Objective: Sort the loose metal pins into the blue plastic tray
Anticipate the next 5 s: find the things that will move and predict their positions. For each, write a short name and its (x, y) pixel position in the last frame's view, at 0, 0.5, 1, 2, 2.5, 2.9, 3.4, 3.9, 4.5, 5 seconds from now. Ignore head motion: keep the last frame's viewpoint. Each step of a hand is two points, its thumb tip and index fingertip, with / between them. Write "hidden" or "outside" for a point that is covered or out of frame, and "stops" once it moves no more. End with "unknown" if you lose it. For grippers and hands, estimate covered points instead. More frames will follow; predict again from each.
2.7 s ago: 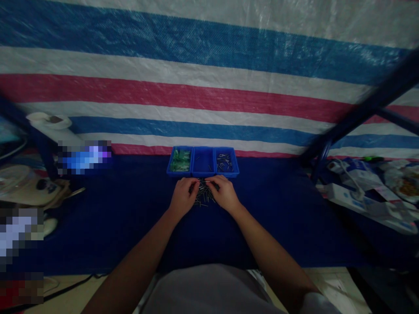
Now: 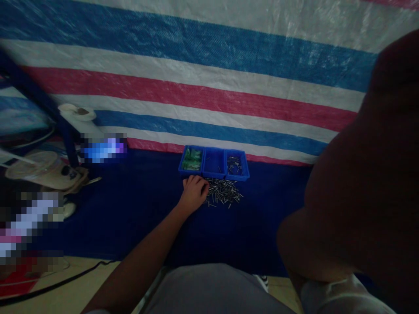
pile of loose metal pins: (220, 192) (220, 192) (220, 192) (211, 195) stops

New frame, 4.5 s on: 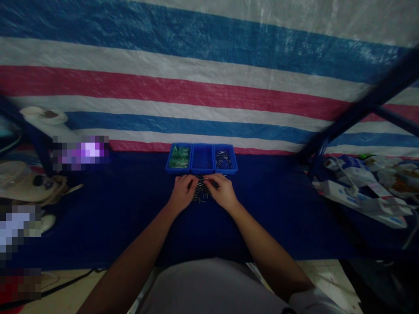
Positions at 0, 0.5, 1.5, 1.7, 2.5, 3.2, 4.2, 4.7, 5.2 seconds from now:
right hand: (206, 181)/(203, 178) (208, 179)/(204, 181) (207, 180)/(204, 179) (207, 180)/(203, 179) (206, 181)/(200, 178) (203, 182)/(202, 184) (207, 176)/(208, 186) (213, 175)/(211, 174) (209, 186)/(204, 183)

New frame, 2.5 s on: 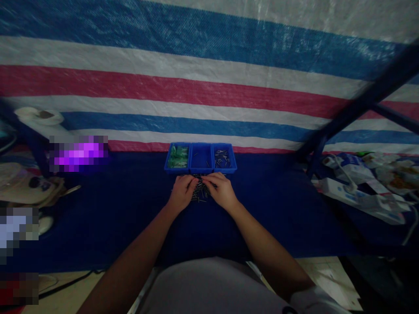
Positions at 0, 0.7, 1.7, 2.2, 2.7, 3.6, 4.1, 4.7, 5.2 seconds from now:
left hand: (196, 179)/(196, 186) (202, 185)/(204, 179) (195, 179)/(196, 186) (194, 178)/(197, 184) (195, 179)/(197, 184) (195, 179)/(197, 184) (199, 182)/(200, 178) (196, 180)/(196, 185) (197, 181)/(198, 179)
right hand: (205, 181)/(199, 178) (202, 181)/(201, 183) (206, 175)/(207, 185) (212, 175)/(210, 174) (208, 185)/(203, 183) (208, 184)/(201, 181) (211, 176)/(207, 172) (204, 181)/(201, 179) (205, 179)/(202, 178)

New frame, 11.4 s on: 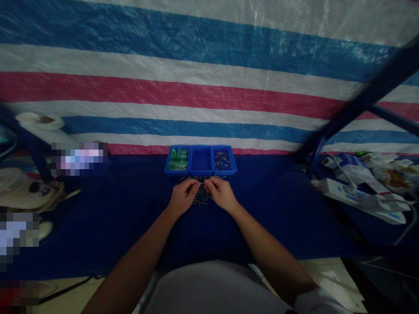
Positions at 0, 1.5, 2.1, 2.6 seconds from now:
right hand: (205, 181)/(205, 189) (204, 183)/(203, 188) (203, 185)/(202, 182) (207, 180)/(207, 178)

